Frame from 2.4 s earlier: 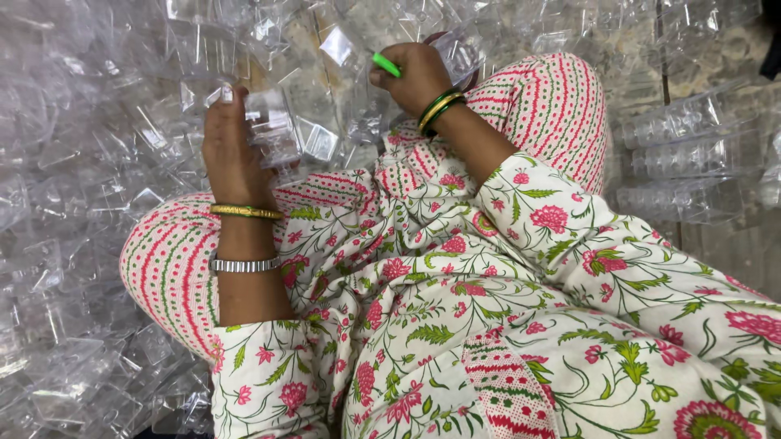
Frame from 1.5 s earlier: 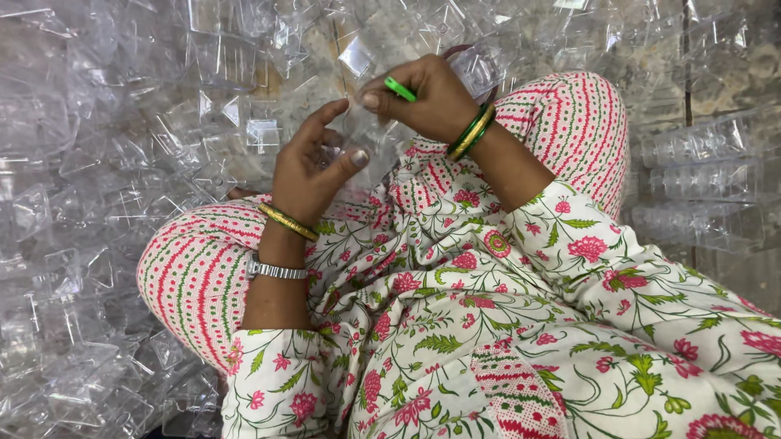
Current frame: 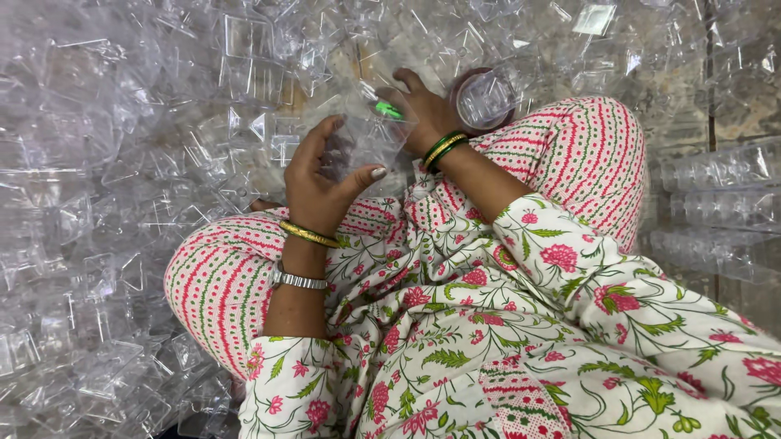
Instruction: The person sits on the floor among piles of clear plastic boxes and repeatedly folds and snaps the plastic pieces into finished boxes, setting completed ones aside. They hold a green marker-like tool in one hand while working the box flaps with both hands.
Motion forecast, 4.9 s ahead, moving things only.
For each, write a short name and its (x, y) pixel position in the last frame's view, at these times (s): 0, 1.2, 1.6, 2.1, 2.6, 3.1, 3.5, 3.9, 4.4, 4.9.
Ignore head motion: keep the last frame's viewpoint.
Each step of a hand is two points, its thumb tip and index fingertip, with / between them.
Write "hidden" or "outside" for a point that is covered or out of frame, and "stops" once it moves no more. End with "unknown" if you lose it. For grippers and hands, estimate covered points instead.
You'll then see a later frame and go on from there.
stack of clear plastic boxes: (360, 137) (381, 132) (279, 118) (308, 127) (340, 119) (398, 117) (392, 129) (377, 126) (405, 117) (411, 121)
green marker-like cutter: (388, 110) (495, 108) (482, 112) (431, 137) (431, 146) (447, 140) (441, 150) (438, 156) (450, 140) (447, 139)
left hand: (384, 171)/(339, 118) (388, 178)/(338, 126) (308, 142)/(279, 111) (332, 144)/(273, 120) (359, 157)/(317, 116) (387, 175)/(386, 167) (374, 187)/(376, 187) (382, 183)/(384, 175) (342, 145)/(355, 148) (368, 162)/(364, 146)
right hand: (393, 126)/(380, 93) (468, 82)/(460, 61) (462, 85)/(438, 60) (399, 175)/(383, 127) (397, 180)/(383, 109) (417, 168)/(420, 146) (415, 183)/(417, 157) (408, 183)/(394, 134) (427, 147)/(433, 126) (419, 144)/(437, 126)

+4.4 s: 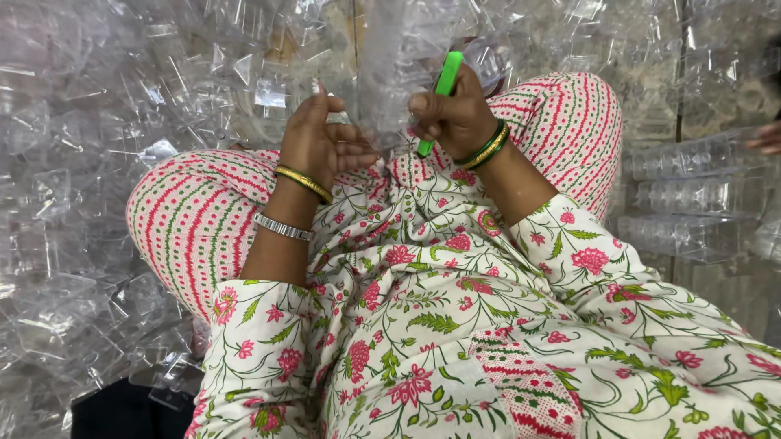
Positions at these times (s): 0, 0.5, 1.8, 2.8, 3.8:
stack of clear plastic boxes: (397, 73) (402, 77) (398, 63) (411, 64) (407, 64)
green marker-like cutter: (439, 101) (437, 100) (433, 108) (439, 103) (429, 115)
left hand: (330, 100)/(343, 106) (355, 121)/(352, 105) (346, 117)/(335, 97) (356, 122)/(356, 127) (355, 123)/(356, 133)
right hand: (417, 106)/(424, 86) (409, 102)/(428, 87) (401, 112)/(433, 115) (411, 107)/(422, 87) (412, 114)/(409, 79)

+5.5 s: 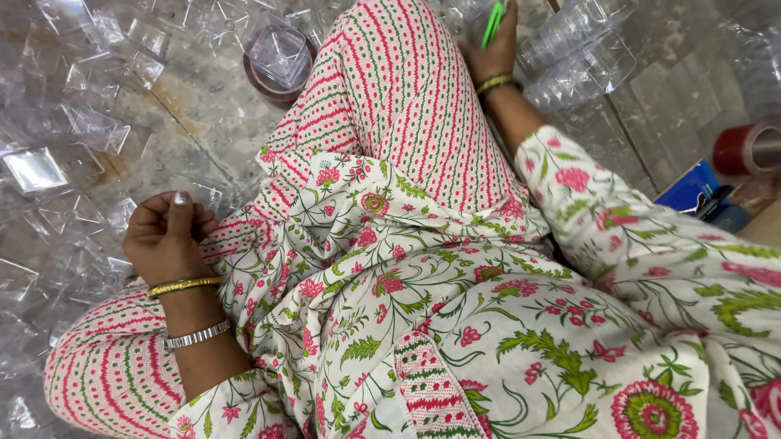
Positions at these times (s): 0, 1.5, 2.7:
stack of clear plastic boxes: (564, 34) (549, 41) hidden
green marker-like cutter: (493, 24) (505, 82) (505, 82)
blue printed packet: (687, 193) (682, 197) (624, 153)
black pen: (714, 201) hidden (682, 172)
left hand: (176, 193)/(179, 195) (132, 311)/(141, 308) (122, 339)/(130, 336)
right hand: (444, 14)/outside (643, 201)/(683, 207) (645, 190)/(673, 182)

